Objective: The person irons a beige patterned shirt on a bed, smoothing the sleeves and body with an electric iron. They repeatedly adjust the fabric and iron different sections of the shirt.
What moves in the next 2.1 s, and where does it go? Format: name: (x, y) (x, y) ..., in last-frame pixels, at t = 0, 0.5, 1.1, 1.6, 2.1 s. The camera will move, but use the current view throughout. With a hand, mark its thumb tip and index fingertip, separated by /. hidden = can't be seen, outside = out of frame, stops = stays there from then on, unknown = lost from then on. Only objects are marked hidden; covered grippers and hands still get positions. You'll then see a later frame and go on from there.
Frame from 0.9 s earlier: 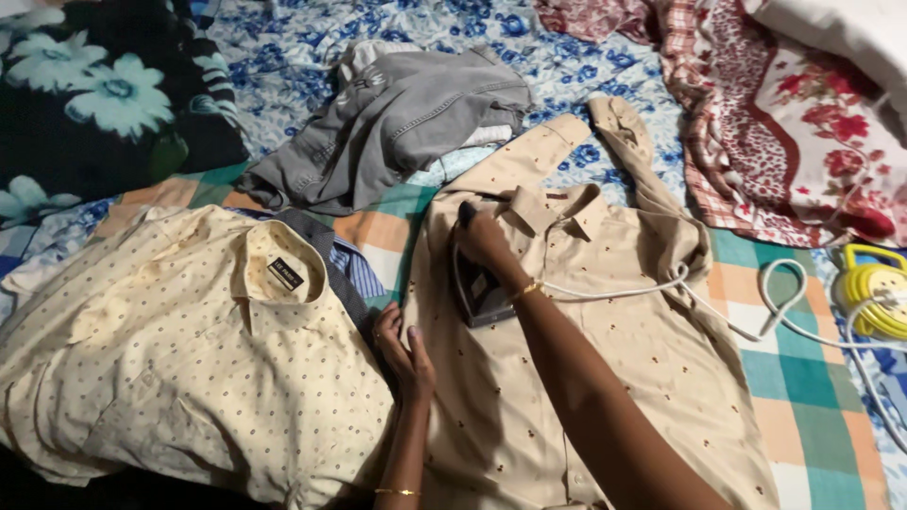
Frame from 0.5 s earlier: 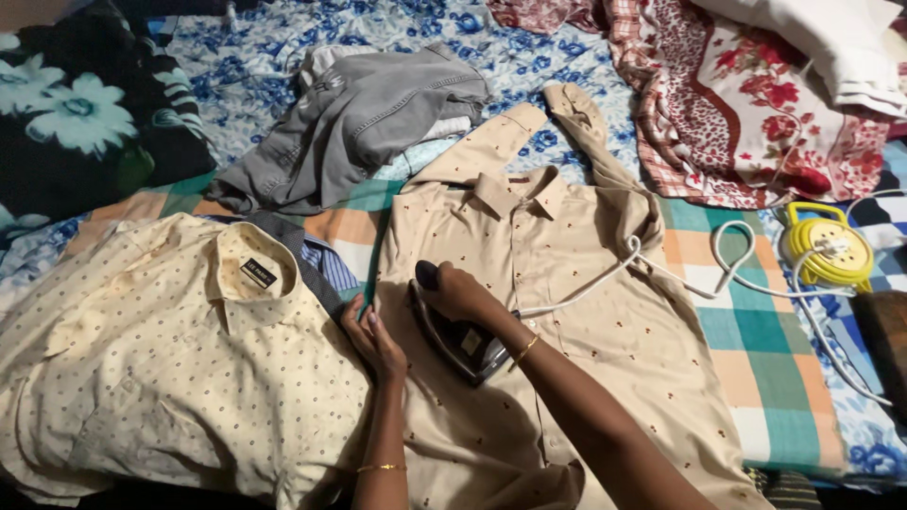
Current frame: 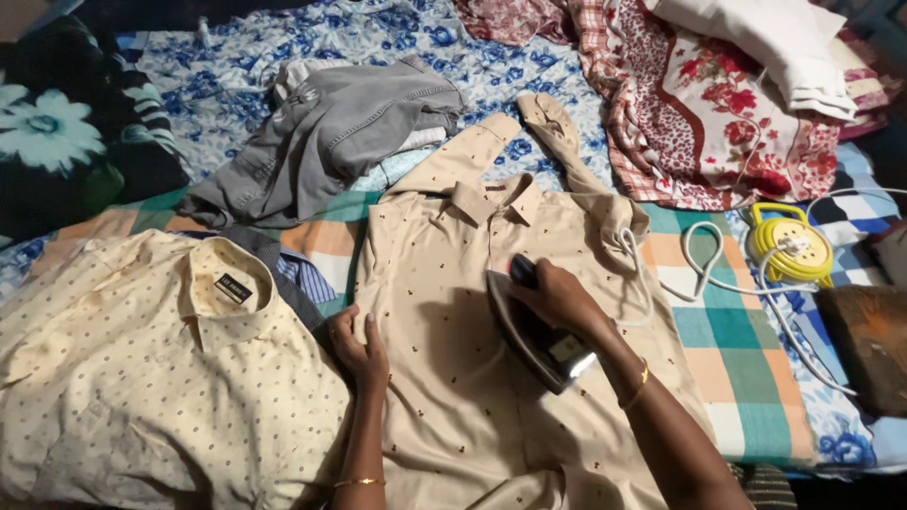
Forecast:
black electric iron: (539, 331) (520, 285) (531, 295) (522, 293) (553, 329)
left hand: (368, 317)/(357, 310) (390, 280)/(384, 276) (414, 198)/(414, 200) (432, 214)/(429, 209) (464, 279)/(457, 252)
right hand: (506, 288)/(535, 284) (504, 239)/(529, 242) (508, 255)/(535, 252) (505, 251)/(530, 244) (525, 282)/(554, 276)

